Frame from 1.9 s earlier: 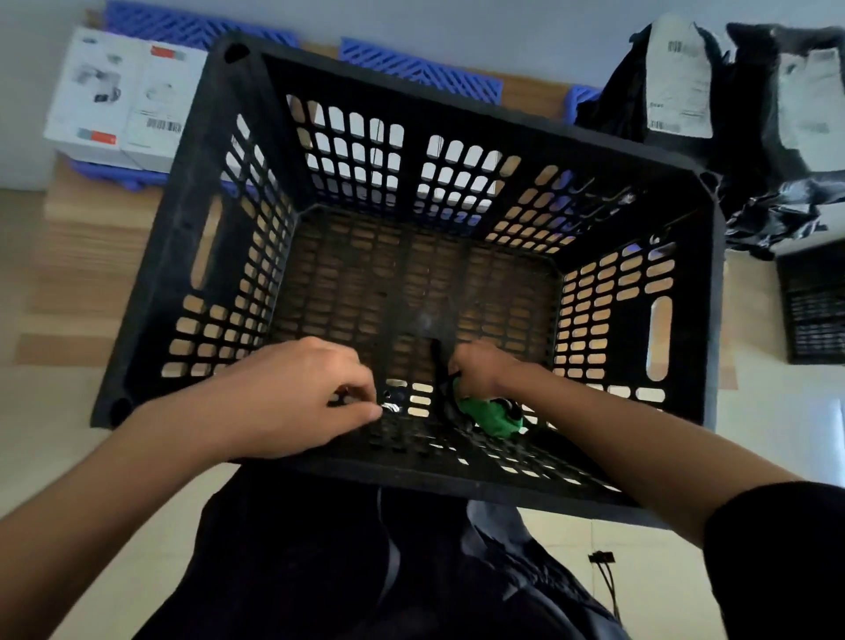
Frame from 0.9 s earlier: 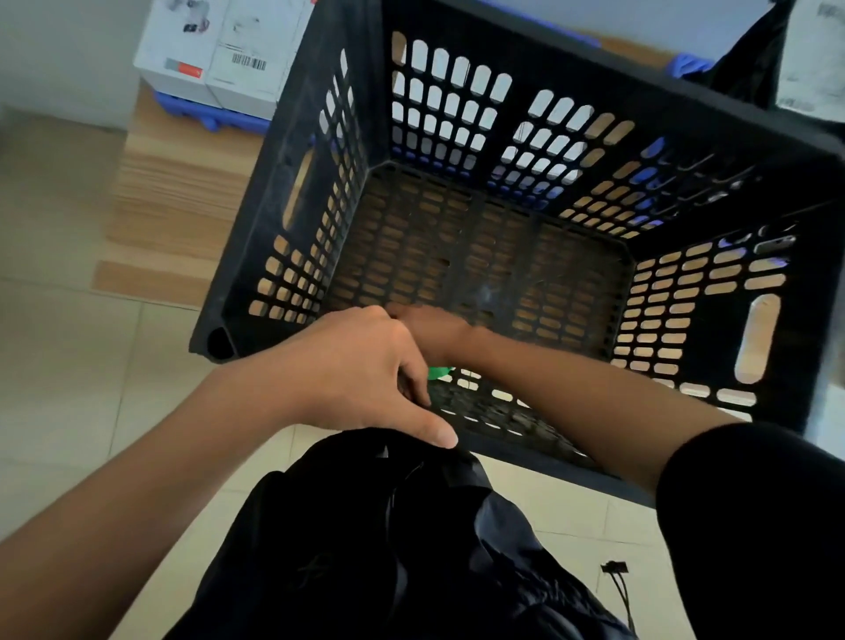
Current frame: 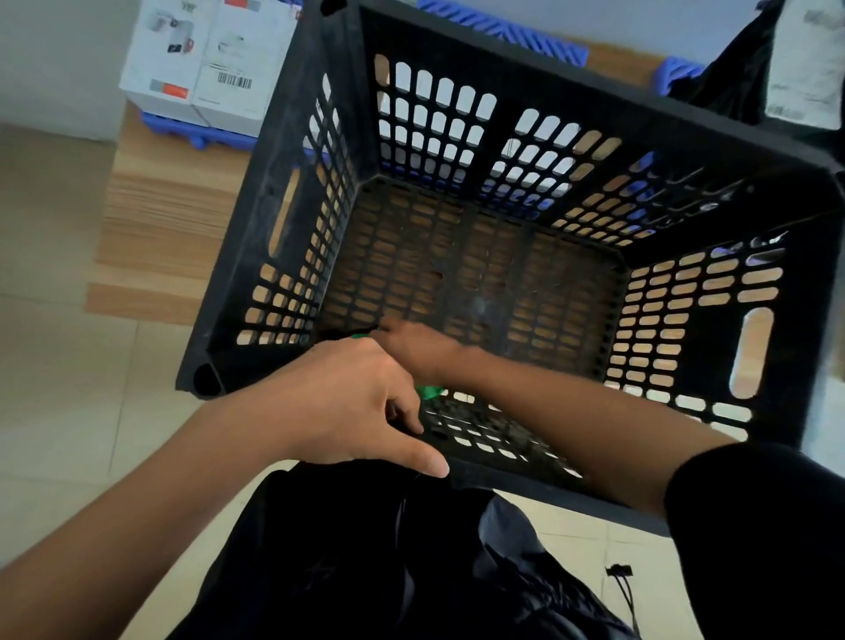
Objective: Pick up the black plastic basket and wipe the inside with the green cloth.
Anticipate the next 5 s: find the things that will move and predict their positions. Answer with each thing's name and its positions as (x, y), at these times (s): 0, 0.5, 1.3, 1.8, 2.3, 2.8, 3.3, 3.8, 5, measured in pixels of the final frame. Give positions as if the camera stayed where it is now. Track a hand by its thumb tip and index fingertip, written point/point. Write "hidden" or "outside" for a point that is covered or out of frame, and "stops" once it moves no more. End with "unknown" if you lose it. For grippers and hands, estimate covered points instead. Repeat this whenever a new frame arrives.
black plastic basket: (495, 271) (500, 265) (490, 270) (492, 268) (495, 262) (506, 257) (515, 266) stops
green cloth with gray backing: (425, 391) (433, 286) (440, 317) (399, 275) (467, 380) (476, 319) (496, 331) (467, 352) (503, 245)
left hand: (458, 468)/(426, 432) (455, 467)/(422, 431) (458, 469)/(423, 431) (455, 469)/(412, 433) (451, 472)/(409, 431) (450, 480)/(448, 406) (393, 389)/(405, 360) (402, 341)/(415, 266) (486, 185)/(498, 197)
right hand: (390, 356)/(376, 342) (464, 295)/(448, 274) (472, 329)/(452, 309) (430, 280)/(410, 257) (461, 357)/(431, 367) (503, 303)/(468, 285) (524, 317)/(504, 291) (464, 315)/(481, 300) (565, 159)/(631, 58)

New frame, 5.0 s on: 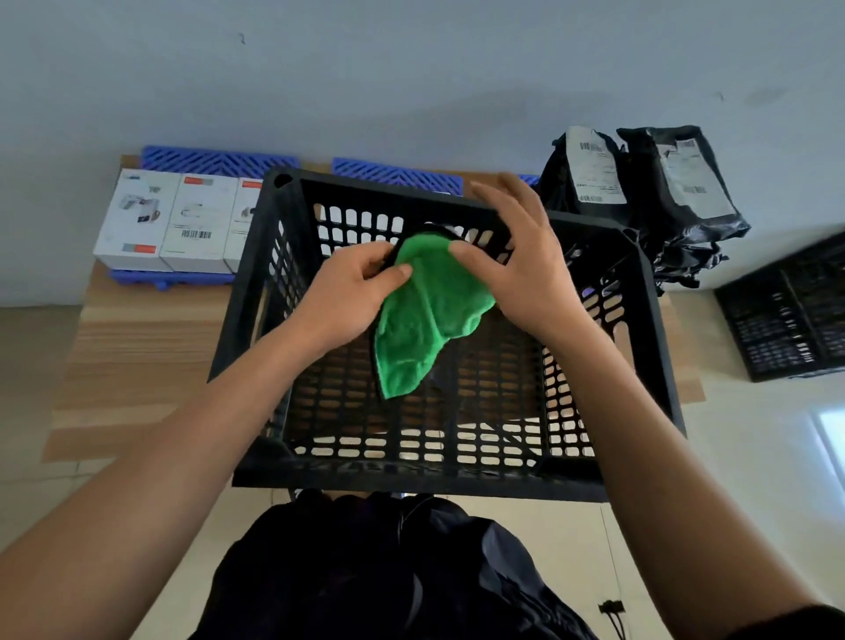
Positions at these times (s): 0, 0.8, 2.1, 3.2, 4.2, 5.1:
green cloth with gray backing: (426, 306) (419, 268) (47, 284) (166, 368) (174, 376) (174, 376)
left hand: (406, 270)/(416, 276) (391, 290)/(379, 228) (47, 300)/(11, 243) (152, 409)/(164, 377) (153, 375)/(164, 333) (376, 287)/(398, 257)
right hand: (449, 246)/(470, 189) (452, 275)/(451, 233) (77, 233)/(86, 198) (183, 397)/(189, 368) (201, 351)/(215, 293) (408, 394)/(447, 355)

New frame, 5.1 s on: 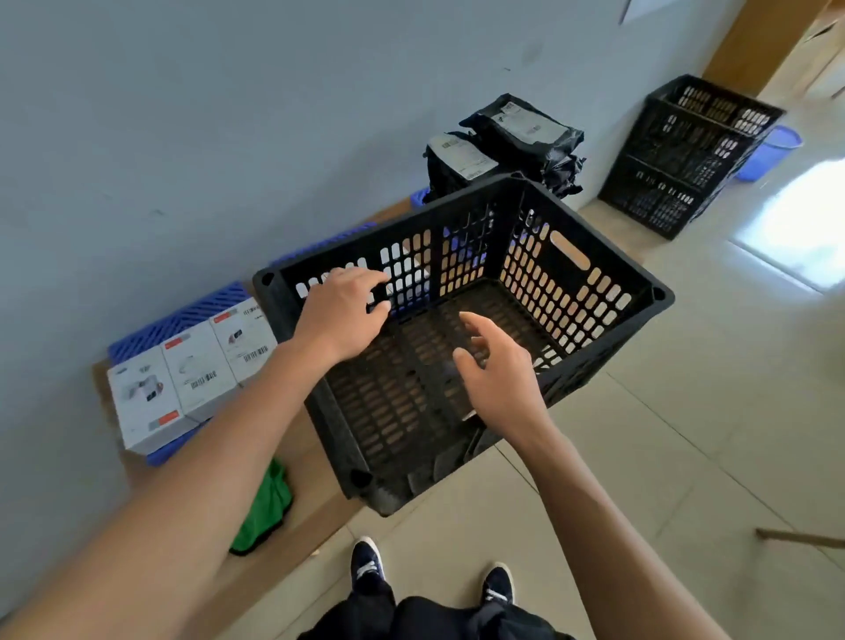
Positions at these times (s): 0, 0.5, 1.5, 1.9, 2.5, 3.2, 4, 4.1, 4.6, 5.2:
black plastic basket: (456, 337) (455, 342) (521, 367) (623, 406) (716, 404) (786, 312) (788, 213) (795, 198) (840, 165) outside
left hand: (384, 301)/(384, 274) (389, 250)/(402, 216) (460, 251)/(473, 232) (606, 291)/(615, 273) (705, 299)/(729, 288) (782, 201)/(807, 175) (787, 120)/(797, 98) (793, 104)/(803, 82) outside outside
right hand: (457, 348)/(463, 308) (476, 365)/(502, 328) (628, 456)/(713, 428) (838, 559)/outside outside outside outside outside outside outside

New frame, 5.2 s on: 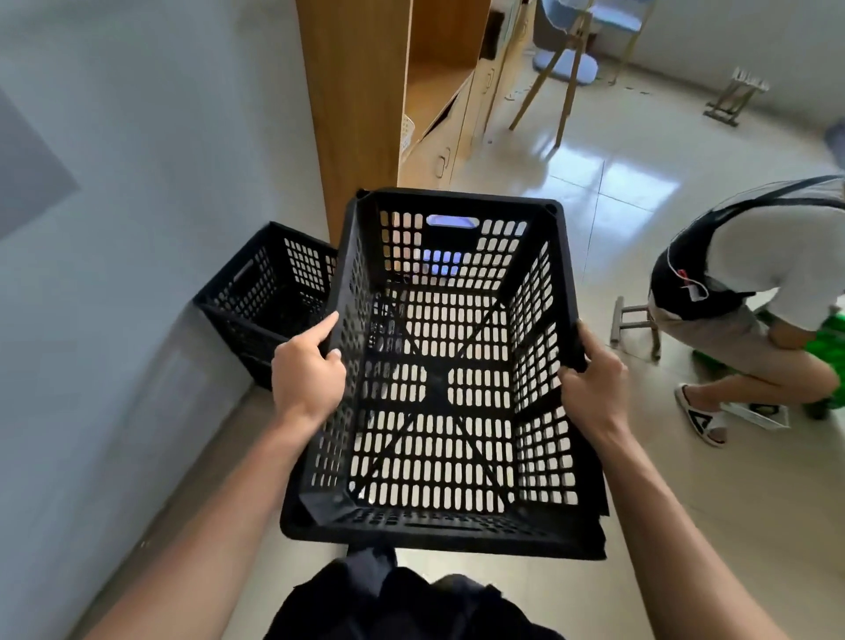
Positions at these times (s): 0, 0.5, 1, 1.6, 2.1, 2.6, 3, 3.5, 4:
black plastic basket: (442, 376) (434, 270) (390, 238) (345, 227) (316, 212) (303, 215) stops
left hand: (334, 355)/(335, 312) (341, 267)/(334, 235) (326, 284)/(303, 263) (288, 278)/(265, 260) (275, 265)/(268, 251) (260, 268)/(259, 255) (261, 271)/(253, 259) (260, 276)/(247, 263) (270, 265)/(235, 255)
right hand: (573, 380)/(580, 321) (527, 252)/(516, 220) (441, 185)/(412, 163) (387, 175)/(358, 157) (357, 171)/(330, 150) (347, 175)/(320, 154) (347, 180)/(323, 158) (346, 179)/(323, 156) (341, 178)/(321, 155)

